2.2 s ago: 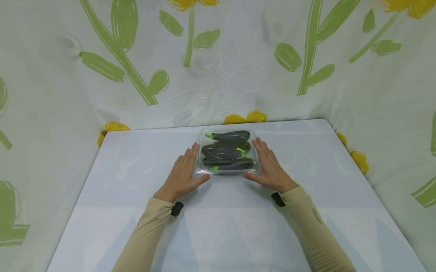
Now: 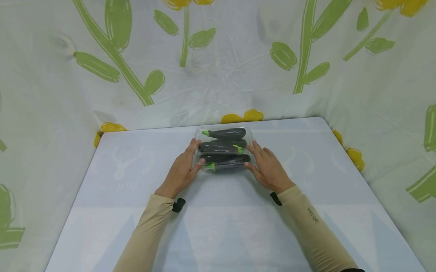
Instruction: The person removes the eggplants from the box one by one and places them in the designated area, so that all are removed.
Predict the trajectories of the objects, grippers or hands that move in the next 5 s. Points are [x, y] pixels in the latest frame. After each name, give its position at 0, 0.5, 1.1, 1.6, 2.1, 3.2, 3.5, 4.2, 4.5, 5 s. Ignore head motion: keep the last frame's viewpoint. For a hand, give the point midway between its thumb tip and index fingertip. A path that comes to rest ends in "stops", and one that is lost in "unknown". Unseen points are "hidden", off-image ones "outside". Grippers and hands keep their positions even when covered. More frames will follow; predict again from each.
left hand: [200, 151] [200, 151] [200, 151] [199, 151] [193, 141] [192, 125] [193, 124] [198, 130] [198, 130] [188, 131]
right hand: [245, 156] [247, 158] [250, 158] [249, 158] [254, 143] [250, 121] [249, 123] [245, 124] [245, 125] [255, 124]

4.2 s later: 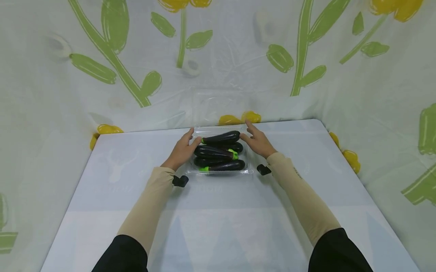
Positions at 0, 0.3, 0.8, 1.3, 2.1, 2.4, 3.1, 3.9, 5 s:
dark purple eggplant: [221, 138] [221, 138] [221, 138] [221, 138] [221, 138] [221, 138] [217, 140] [233, 129] [269, 146]
left hand: [195, 132] [195, 132] [185, 133] [186, 151] [193, 169] stops
right hand: [242, 126] [242, 126] [252, 126] [254, 123] [220, 132] [216, 135] [218, 139] [238, 130] [274, 146]

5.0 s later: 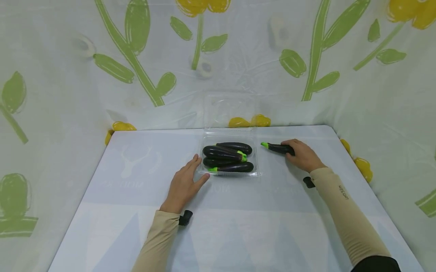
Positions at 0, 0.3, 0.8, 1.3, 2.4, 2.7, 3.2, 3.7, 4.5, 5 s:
dark purple eggplant: [223, 153] [223, 153] [223, 153] [223, 153] [223, 153] [223, 153] [223, 152] [222, 151] [223, 151] [232, 140]
right hand: [284, 149] [283, 149] [282, 148] [281, 146] [233, 144] [222, 147] [215, 149] [214, 151] [216, 150] [226, 139]

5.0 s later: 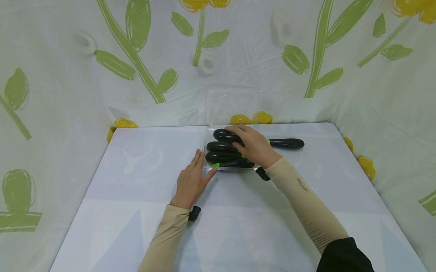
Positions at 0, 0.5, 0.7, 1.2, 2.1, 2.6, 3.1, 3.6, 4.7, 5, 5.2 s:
dark purple eggplant: [233, 138] [254, 134] [264, 133] [282, 141] [286, 151] [285, 151] [285, 152] [285, 153] [288, 154] stops
right hand: [228, 137] [250, 134] [260, 133] [278, 142] [282, 151] [282, 152] [281, 152] [279, 152] [254, 147] [243, 153] [238, 160]

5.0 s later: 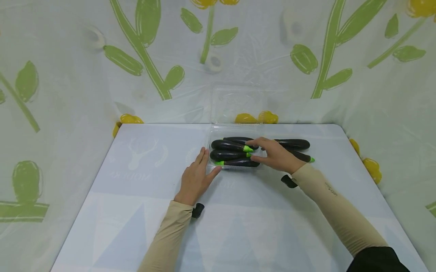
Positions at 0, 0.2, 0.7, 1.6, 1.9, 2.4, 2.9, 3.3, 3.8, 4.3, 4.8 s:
dark purple eggplant: [239, 162] [239, 162] [239, 162] [238, 162] [238, 162] [238, 161] [241, 158] [249, 151] [275, 151] [295, 153] [297, 164]
right hand: [248, 152] [243, 159] [242, 163] [243, 163] [243, 163] [244, 162] [246, 159] [256, 154] [280, 154] [302, 158] [302, 168]

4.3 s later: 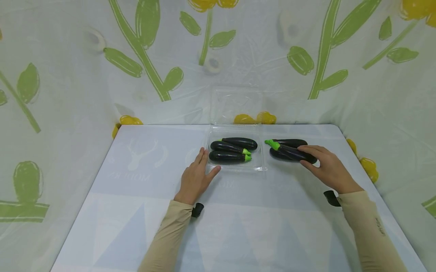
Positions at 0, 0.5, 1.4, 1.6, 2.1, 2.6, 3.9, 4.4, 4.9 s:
dark purple eggplant: [292, 153] [294, 164] stops
right hand: [300, 157] [300, 167] [297, 167] [296, 167] [295, 165] [286, 158] [240, 153] [227, 153] [217, 155]

